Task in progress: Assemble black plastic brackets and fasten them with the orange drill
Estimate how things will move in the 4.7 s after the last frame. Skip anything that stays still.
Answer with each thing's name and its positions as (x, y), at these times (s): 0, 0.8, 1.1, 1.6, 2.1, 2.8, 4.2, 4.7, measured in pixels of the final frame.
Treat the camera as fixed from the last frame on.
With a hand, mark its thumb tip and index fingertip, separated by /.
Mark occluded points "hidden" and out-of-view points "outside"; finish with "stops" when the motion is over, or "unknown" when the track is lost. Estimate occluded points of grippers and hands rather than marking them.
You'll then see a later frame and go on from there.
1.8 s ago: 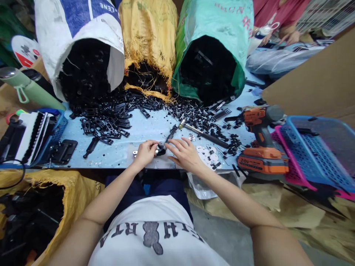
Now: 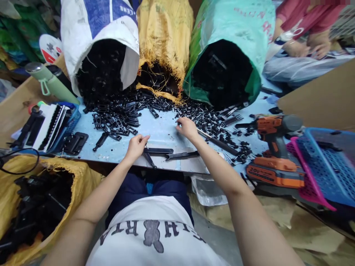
black plastic bracket: (159, 151) (158, 151) (159, 152) (162, 151) (165, 153) (173, 185) (158, 126) (158, 126)
long black plastic arm: (182, 155) (182, 155) (182, 158) (177, 155) (181, 157) (195, 197) hidden hidden
left hand: (149, 136)/(146, 144) (152, 144)/(147, 144) (153, 147)/(146, 147) (162, 162)/(163, 149) (166, 148)/(156, 151) (167, 178)/(171, 180) (152, 111)/(156, 110) (151, 146)/(151, 138)
right hand: (178, 126)/(176, 124) (172, 155)/(169, 151) (173, 163)/(170, 151) (176, 161)/(175, 150) (174, 161)/(184, 155) (207, 194)/(194, 187) unknown

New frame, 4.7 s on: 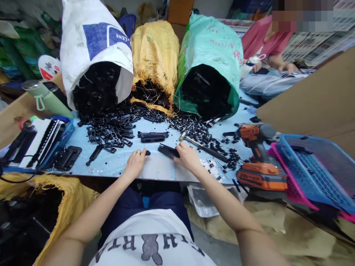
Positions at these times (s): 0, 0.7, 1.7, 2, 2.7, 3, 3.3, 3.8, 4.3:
black plastic bracket: (169, 151) (160, 155) (155, 156) (158, 157) (160, 162) (159, 160) (158, 158) (156, 162) (151, 161)
long black plastic arm: hidden hidden hidden hidden hidden hidden hidden (211, 124) (170, 171)
short black plastic lever: (146, 153) (147, 156) (148, 159) (148, 162) (150, 169) (150, 171) (151, 173) (149, 178) hidden
left hand: (146, 157)/(146, 150) (148, 157)/(149, 149) (150, 163)/(151, 154) (153, 161)/(156, 153) unknown
right hand: (174, 158)/(174, 153) (159, 156)/(160, 149) (156, 159)/(150, 149) (157, 162)/(152, 150) (156, 148)/(153, 140) (195, 111)/(204, 106) (206, 115)/(221, 116) (206, 129)/(216, 122) (171, 175)/(174, 170)

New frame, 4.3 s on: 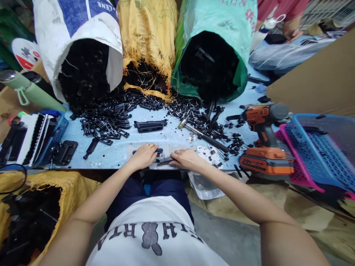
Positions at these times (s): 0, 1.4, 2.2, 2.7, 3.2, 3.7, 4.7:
black plastic bracket: (149, 151) (157, 153) (157, 153) (156, 154) (162, 154) (158, 155) (149, 155)
long black plastic arm: (169, 160) (178, 155) (178, 155) (178, 155) (175, 156) (176, 157) (179, 163)
left hand: (157, 154)/(160, 148) (169, 114)/(171, 113) (141, 152)/(143, 150) (141, 155)/(145, 151) (159, 161)/(159, 151) (168, 162)/(165, 152) (149, 162)/(146, 165)
right hand: (170, 164)/(173, 159) (180, 142)/(180, 139) (172, 129)/(174, 127) (170, 151)/(167, 149) (171, 162)/(167, 149) (171, 161)/(166, 150) (144, 157)/(137, 151)

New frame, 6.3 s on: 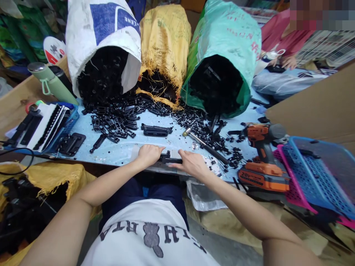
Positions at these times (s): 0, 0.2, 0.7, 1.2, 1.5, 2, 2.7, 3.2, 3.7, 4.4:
black plastic bracket: (164, 156) (166, 158) (170, 174) (177, 180) (158, 141) (152, 129) stops
black plastic bracket: hidden hidden hidden hidden hidden hidden (173, 146) (167, 152) stops
long black plastic arm: (179, 160) (189, 160) (188, 178) hidden hidden hidden hidden hidden hidden hidden
short black plastic lever: hidden hidden hidden hidden hidden hidden (134, 119) (159, 144) hidden hidden
left hand: (164, 148)/(155, 151) (166, 148)/(157, 152) (169, 165)/(164, 169) (177, 183)/(177, 159) (163, 147)/(166, 135) (123, 114)/(123, 106) (134, 127)/(137, 126) (158, 146)/(161, 138) (161, 148)/(164, 140) (161, 149)/(167, 141)
right hand: (171, 162)/(179, 157) (168, 164)/(170, 154) (195, 177)/(195, 177) (170, 150)/(159, 147) (169, 109)/(169, 105) (175, 102)/(177, 99) (176, 152)/(175, 143) (166, 143)/(162, 136) (166, 150)/(165, 137) (167, 156)/(170, 138)

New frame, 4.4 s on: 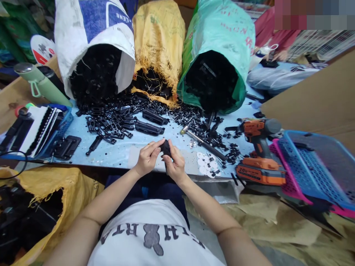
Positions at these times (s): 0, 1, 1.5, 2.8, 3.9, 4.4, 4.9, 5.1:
black plastic bracket: (167, 151) (153, 153) (149, 157) (159, 156) (157, 156) (161, 157) (166, 167) (174, 208)
long black plastic arm: hidden hidden (171, 163) (181, 163) (181, 163) (175, 164) (181, 174) (195, 220)
left hand: (158, 150)/(164, 141) (155, 156)/(159, 150) (167, 169)/(163, 155) (173, 130)/(174, 131) (145, 153)/(148, 151) (156, 164)/(160, 155) (167, 161)/(161, 163) (163, 192)/(170, 198)
right hand: (165, 156)/(167, 138) (208, 123)/(203, 121) (172, 167)/(176, 163) (198, 130)/(197, 128) (169, 156)/(172, 158) (172, 167)/(173, 157) (184, 176)/(189, 172) (185, 212)/(180, 201)

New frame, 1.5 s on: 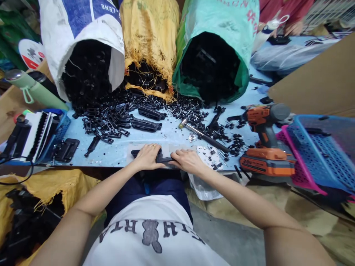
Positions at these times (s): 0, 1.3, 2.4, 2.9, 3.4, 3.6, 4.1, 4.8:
black plastic bracket: (146, 154) (157, 153) (155, 152) (159, 153) (163, 164) (168, 206) (150, 148) (147, 128)
long black plastic arm: (169, 159) (178, 159) (178, 159) (174, 159) (178, 170) (190, 218) hidden hidden
left hand: (165, 166)/(161, 151) (170, 124)/(171, 125) (141, 151)/(144, 148) (154, 161)/(157, 151) (163, 157)/(158, 160) (152, 192)/(163, 196) (157, 155)/(157, 144) (121, 112)/(119, 110)
right hand: (170, 162)/(174, 159) (196, 122)/(196, 120) (165, 152)/(169, 154) (171, 163)/(171, 152) (180, 172)/(187, 168) (178, 210)/(176, 198) (160, 106)/(160, 105) (157, 95)/(164, 91)

